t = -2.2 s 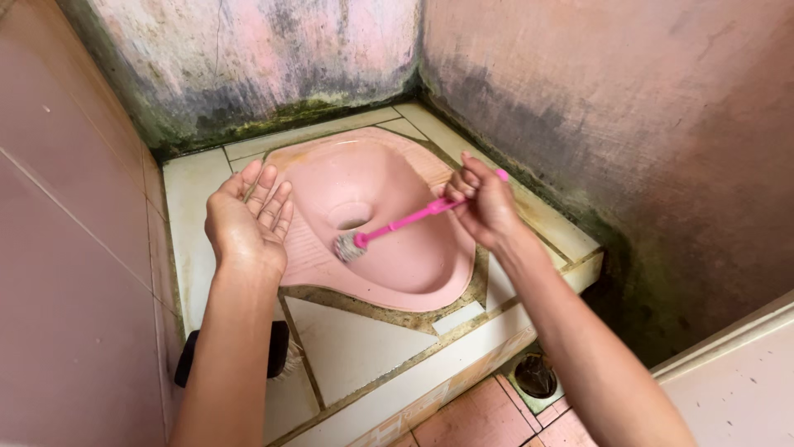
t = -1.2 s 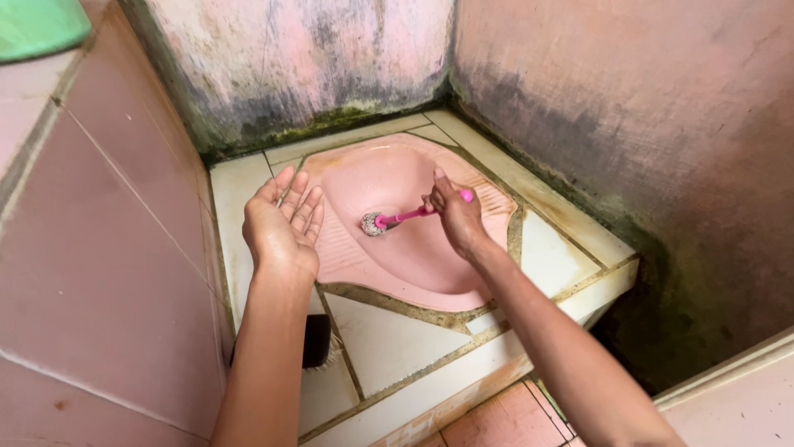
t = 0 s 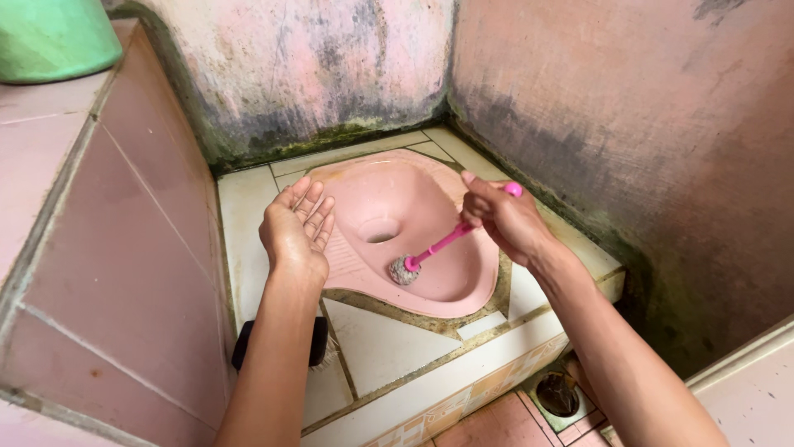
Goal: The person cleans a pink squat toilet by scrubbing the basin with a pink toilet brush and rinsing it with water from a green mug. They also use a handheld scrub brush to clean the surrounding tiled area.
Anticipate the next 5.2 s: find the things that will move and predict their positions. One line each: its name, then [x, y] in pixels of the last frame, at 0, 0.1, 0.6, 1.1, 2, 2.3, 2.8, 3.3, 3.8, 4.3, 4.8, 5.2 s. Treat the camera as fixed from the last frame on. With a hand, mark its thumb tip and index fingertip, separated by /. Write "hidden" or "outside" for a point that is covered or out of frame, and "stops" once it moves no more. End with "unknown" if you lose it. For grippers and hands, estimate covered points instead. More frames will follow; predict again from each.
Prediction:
pink toilet brush: [450, 237] [449, 243] [387, 230] [414, 231] [434, 223] [423, 219] [446, 228] [470, 236] [448, 226] [466, 228] [434, 223] [428, 225]
right hand: [469, 178]/[492, 212] [461, 190]/[480, 226] [372, 204]/[398, 236] [416, 195]/[431, 230] [447, 178]/[468, 205] [451, 179]/[453, 205] [485, 173]/[500, 200] [489, 174]/[512, 211] [458, 205]/[459, 239] [463, 198]/[483, 238] [435, 216]/[433, 234] [423, 217]/[422, 230]

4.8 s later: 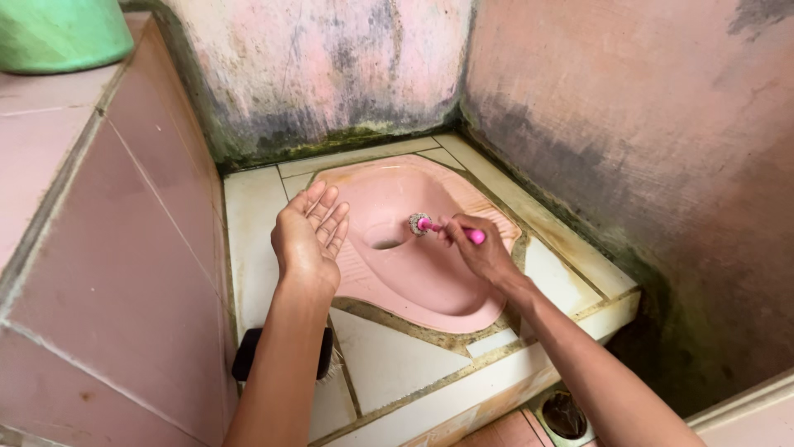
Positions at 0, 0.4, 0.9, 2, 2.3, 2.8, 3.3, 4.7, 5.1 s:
pink toilet brush: [443, 230] [437, 232] [356, 206] [332, 252] [328, 254] [293, 282] stops
green plastic mug: [56, 31] [56, 31] [56, 31] [56, 31] [56, 31] [56, 31] [56, 31] outside outside
black handheld scrub brush: [284, 354] [284, 354] [284, 354] [304, 278] [287, 280] [275, 298] stops
left hand: [302, 193]/[324, 184] [300, 195]/[320, 185] [246, 186]/[270, 171] [245, 154]/[272, 145] [203, 96]/[242, 91] [139, 55]/[211, 70] outside outside outside
right hand: [445, 223]/[441, 241] [433, 224]/[430, 237] [373, 215]/[358, 227] [332, 285]/[323, 252] [336, 298]/[322, 263] [301, 250]/[291, 227] outside outside outside

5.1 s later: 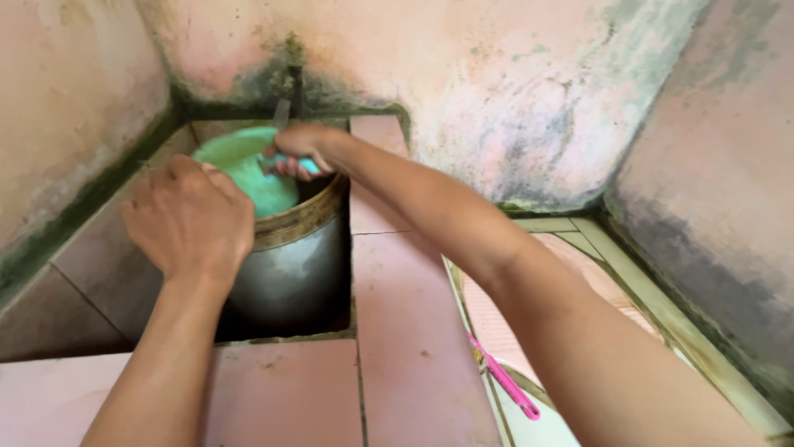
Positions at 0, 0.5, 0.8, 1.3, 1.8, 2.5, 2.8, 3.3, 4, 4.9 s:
green plastic mug: [248, 171] [366, 85] [505, 153] [572, 248] [660, 300] [780, 329] [779, 271] [718, 149] [527, 84] [374, 117]
left hand: [207, 172]/[195, 183] [258, 184]/[265, 186] [438, 186]/[437, 170] [549, 296]/[538, 284] [581, 330]/[572, 315] [675, 353]/[668, 349] [677, 350]/[674, 341] [595, 272]/[585, 262] [546, 260]/[521, 259] [361, 129]/[368, 170]
right hand: [264, 153]/[270, 172] [424, 46]/[409, 82] [570, 118]/[554, 154] [594, 249]/[607, 258] [706, 312]/[730, 327] outside outside outside [627, 129]/[615, 146] [371, 106]/[350, 131]

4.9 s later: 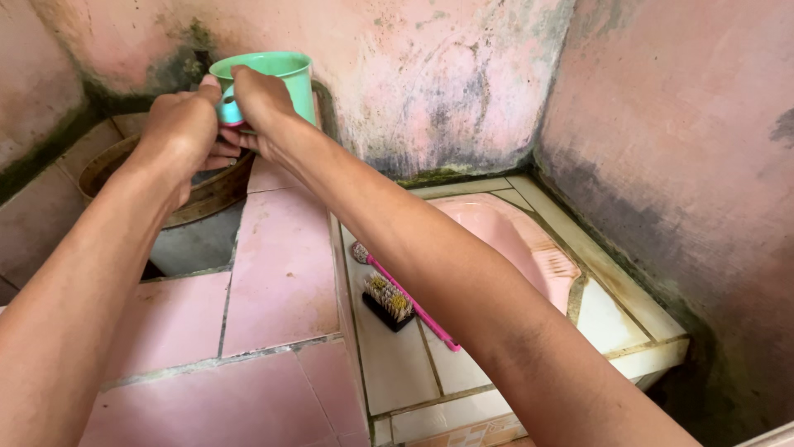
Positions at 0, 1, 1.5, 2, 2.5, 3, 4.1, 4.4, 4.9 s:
pink toilet brush: [403, 296] [403, 296] [403, 296] [420, 282] [556, 242] [517, 253] [543, 209] [550, 211] [491, 224]
green plastic mug: [270, 89] [242, 99] stops
left hand: [209, 80]/[233, 119] [368, 140]/[360, 133] [454, 257]/[449, 243] [424, 294]/[415, 290] [446, 271]/[427, 252] [465, 252]/[449, 240] [457, 234]/[448, 228] [457, 226]/[448, 219] [461, 227]/[451, 221]
right hand: [237, 69]/[225, 94] [371, 85]/[382, 105] [439, 257]/[447, 245] [436, 326]/[440, 310] [541, 246]/[567, 254] [508, 259]/[518, 259] [555, 211]/[558, 211] [553, 219]/[553, 220] [503, 247]/[507, 235]

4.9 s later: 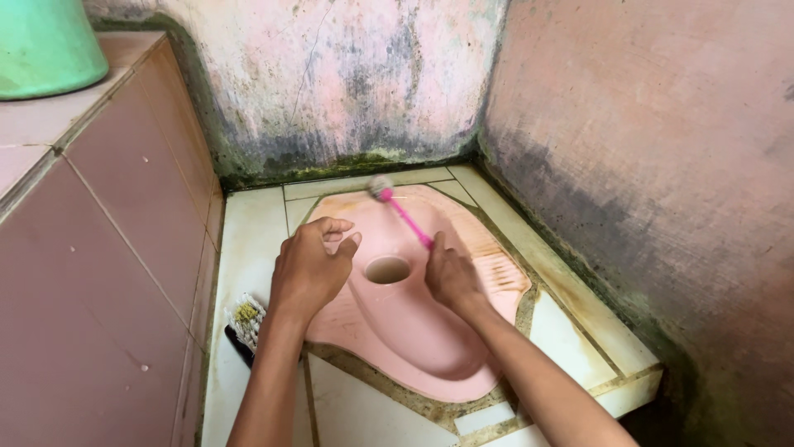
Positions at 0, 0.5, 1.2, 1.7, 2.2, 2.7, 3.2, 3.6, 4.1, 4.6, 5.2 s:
pink toilet brush: [414, 228] [395, 236] [431, 234] [469, 236] [513, 275] [484, 272] [466, 251] [467, 297] [434, 257] [418, 260] [414, 251]
left hand: [356, 236]/[346, 226] [304, 249]/[296, 239] [300, 251]/[295, 239] [319, 242]/[316, 231] [375, 243]/[379, 235] [362, 237]/[367, 229] [355, 238]/[360, 229] [355, 237]/[357, 231] [348, 239]/[354, 230] [332, 247]/[339, 239] [321, 247]/[324, 238]
right hand: [437, 258]/[443, 241] [411, 258]/[418, 256] [443, 256]/[451, 262] [478, 252]/[489, 265] [559, 294]/[567, 302] [531, 293]/[533, 279] [517, 271]/[514, 249] [529, 331]/[538, 323] [479, 266]/[477, 257] [453, 265]/[456, 262] [452, 256]/[451, 252]

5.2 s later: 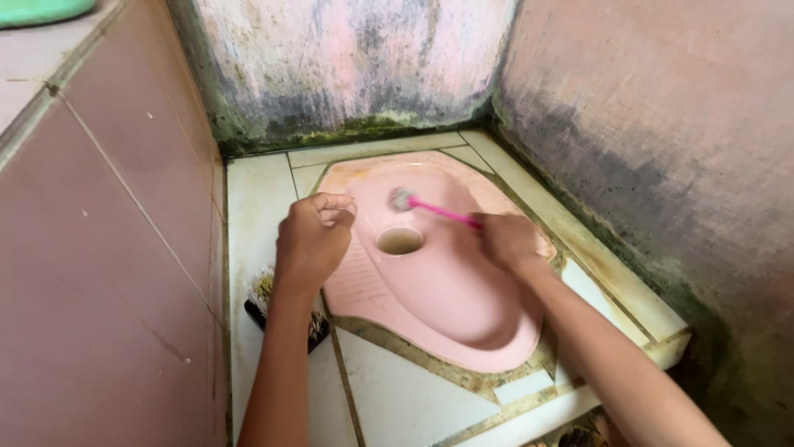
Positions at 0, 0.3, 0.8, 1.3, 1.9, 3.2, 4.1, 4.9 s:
pink toilet brush: [454, 216] [466, 219] [457, 224] [443, 225] [444, 228] [499, 199] [480, 193] [516, 203]
left hand: [349, 212]/[349, 204] [341, 207]/[342, 198] [339, 199]/[340, 193] [346, 202]/[349, 194] [342, 201]/[342, 196] [364, 209]/[359, 206] [367, 212]/[364, 206] [357, 212]/[358, 207]
right hand: [474, 225]/[471, 221] [488, 230]/[500, 231] [479, 231]/[484, 231] [467, 231]/[463, 225] [471, 236]/[468, 234] [526, 217]/[527, 212] [501, 215]/[507, 214] [537, 228]/[539, 237]

